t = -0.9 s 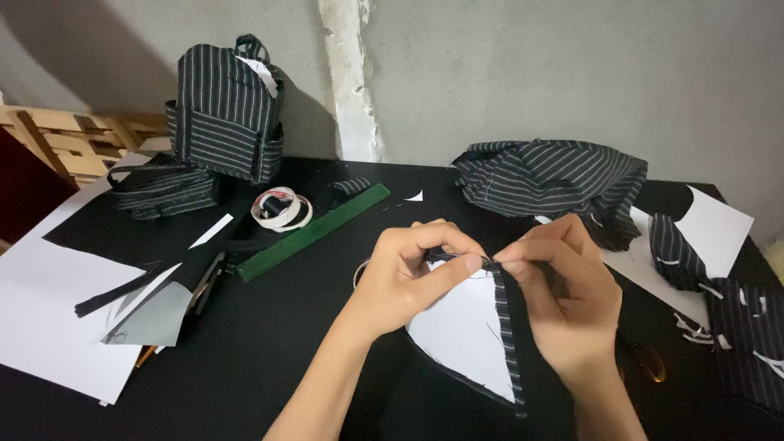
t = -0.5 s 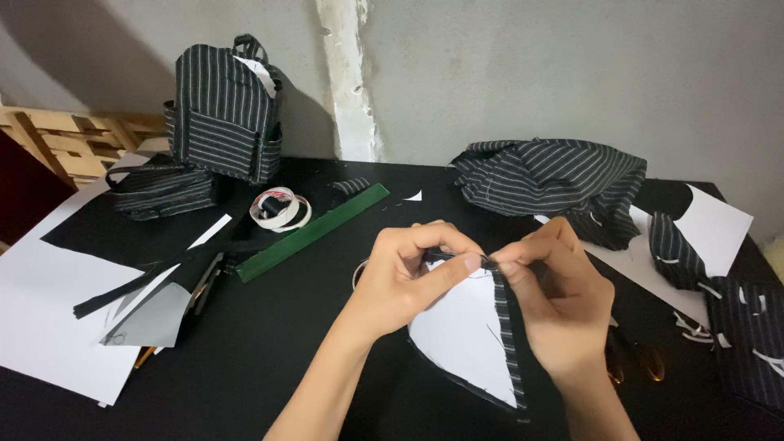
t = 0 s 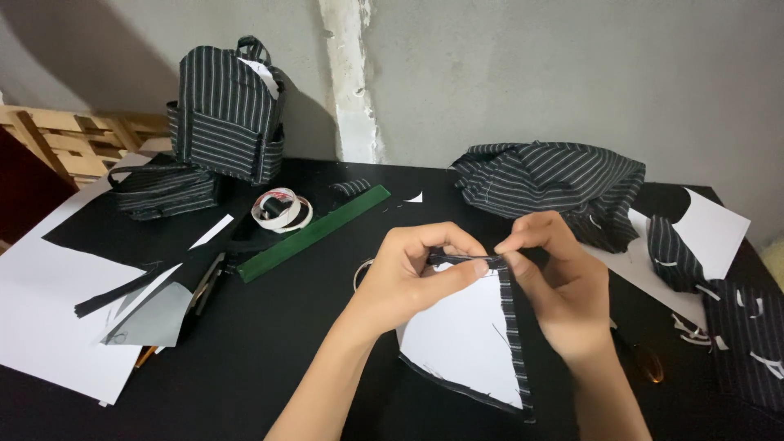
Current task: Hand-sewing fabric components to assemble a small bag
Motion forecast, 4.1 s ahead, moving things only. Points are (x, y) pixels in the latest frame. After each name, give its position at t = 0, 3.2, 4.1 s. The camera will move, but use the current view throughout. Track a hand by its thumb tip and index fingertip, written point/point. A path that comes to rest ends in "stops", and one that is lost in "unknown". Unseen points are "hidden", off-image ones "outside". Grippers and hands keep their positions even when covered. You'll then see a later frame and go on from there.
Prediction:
white-lined pinstriped fabric panel: (467, 328) (458, 295) (461, 298)
left hand: (485, 268)/(487, 266) (459, 236)/(458, 231) (490, 257)/(483, 252)
right hand: (508, 254)/(503, 253) (678, 260)/(682, 242) (519, 265)/(510, 261)

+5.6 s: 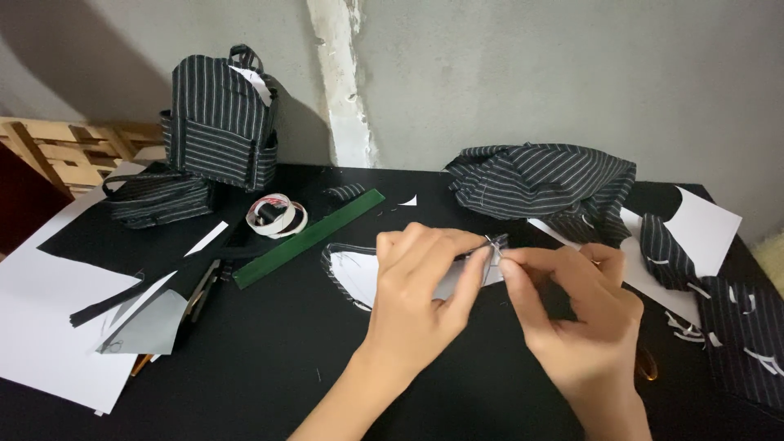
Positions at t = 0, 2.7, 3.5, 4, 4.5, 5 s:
white-lined pinstriped fabric panel: (423, 269) (420, 316) (471, 334) (473, 336) (473, 341) (472, 351)
sewing needle with thread: (492, 244) hidden (504, 265) (506, 267) (502, 272) (502, 277)
left hand: (483, 251)/(485, 254) (432, 255)/(435, 255) (489, 276)/(495, 271) (492, 278)/(499, 273) (494, 281)/(498, 279) (496, 285)/(500, 285)
right hand: (511, 262)/(511, 265) (744, 252)/(751, 252) (523, 254)/(515, 260) (526, 256)/(518, 262) (523, 259)/(515, 270) (527, 258)/(516, 274)

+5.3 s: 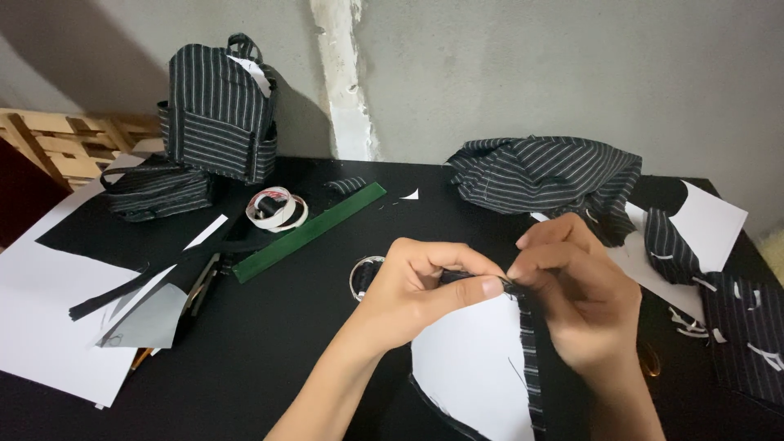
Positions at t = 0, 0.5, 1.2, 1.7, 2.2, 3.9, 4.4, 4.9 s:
white-lined pinstriped fabric panel: (475, 356) (472, 359) (470, 347) (470, 339) (461, 313) (404, 266) (445, 294) (443, 289)
sewing needle with thread: (506, 279) (504, 278) (505, 264) (501, 260) (485, 248) hidden (487, 247) (486, 245)
left hand: (499, 288)/(504, 286) (494, 286)/(506, 280) (496, 278)/(503, 276) (500, 267)/(501, 272) (487, 261)/(488, 254) (398, 207)/(397, 198) (474, 250)/(469, 243) (473, 251)/(468, 246)
right hand: (518, 265)/(513, 279) (512, 269)/(510, 267) (521, 255)/(518, 260) (516, 253)/(512, 261) (504, 241)/(494, 251) unknown

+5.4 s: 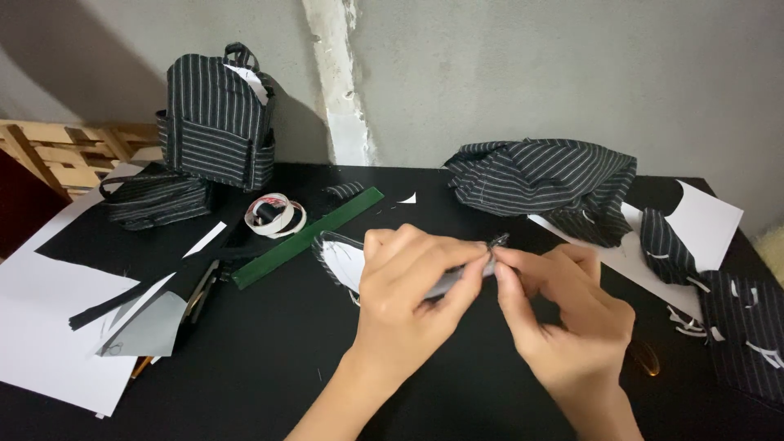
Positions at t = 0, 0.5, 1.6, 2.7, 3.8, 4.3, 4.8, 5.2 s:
white-lined pinstriped fabric panel: (416, 269) (413, 257) (430, 284) (409, 310) (361, 311) (357, 308) (426, 319) (452, 333)
sewing needle with thread: (492, 249) (506, 266) (504, 272) hidden hidden hidden hidden (495, 265)
left hand: (482, 255)/(483, 260) (487, 280)/(493, 273) (491, 284)/(492, 286) (415, 254)/(417, 249) (368, 241)/(375, 241) (369, 241)/(375, 244) (437, 259)/(438, 259) (472, 273)/(472, 276)
right hand: (502, 263)/(502, 258) (508, 269)/(515, 278) (531, 253)/(502, 267) (749, 229)/(755, 241) unknown

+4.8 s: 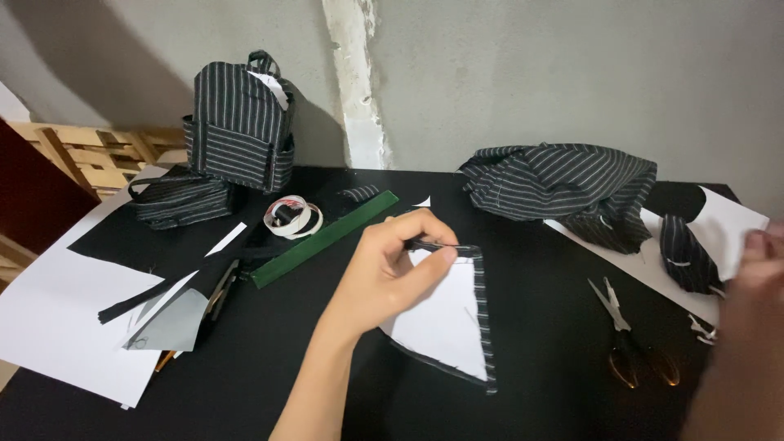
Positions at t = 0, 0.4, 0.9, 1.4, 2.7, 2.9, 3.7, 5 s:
white-lined pinstriped fabric panel: (441, 314) (467, 327) (469, 330) (465, 331) (457, 341) (463, 345) (473, 341) (424, 306)
sewing needle with thread: hidden (509, 263) (508, 262) (506, 265) (498, 272) (502, 271) (504, 264) (533, 282)
left hand: (452, 255)/(453, 256) (487, 269)/(487, 272) (490, 272)/(492, 272) (486, 273)/(488, 274) (487, 275)/(490, 280) (490, 276)/(496, 277) (497, 276)/(502, 277) (453, 247)/(454, 249)

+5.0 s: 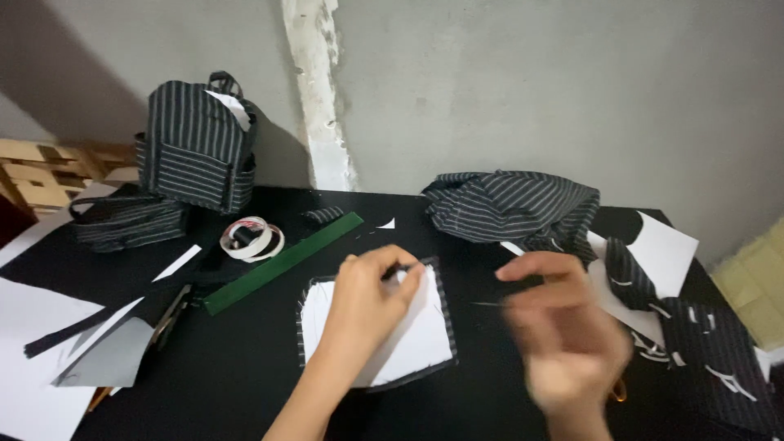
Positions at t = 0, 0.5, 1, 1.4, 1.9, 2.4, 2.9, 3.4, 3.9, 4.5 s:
white-lined pinstriped fabric panel: (386, 328) (244, 259) (382, 286) (432, 344) (427, 336) (424, 324) (412, 313) (398, 297) stops
sewing needle with thread: (488, 304) (480, 301) (472, 298) (466, 295) (464, 288) (465, 284) (465, 283) (464, 283) (466, 279) (475, 299)
left hand: (415, 269)/(416, 271) (278, 204)/(278, 208) (371, 237)/(370, 233) (452, 287)/(445, 285) (450, 288)/(444, 284) (450, 288)/(446, 288) (454, 287)/(451, 289) (458, 290)/(455, 288) (463, 292)/(465, 301) (450, 298)/(459, 312)

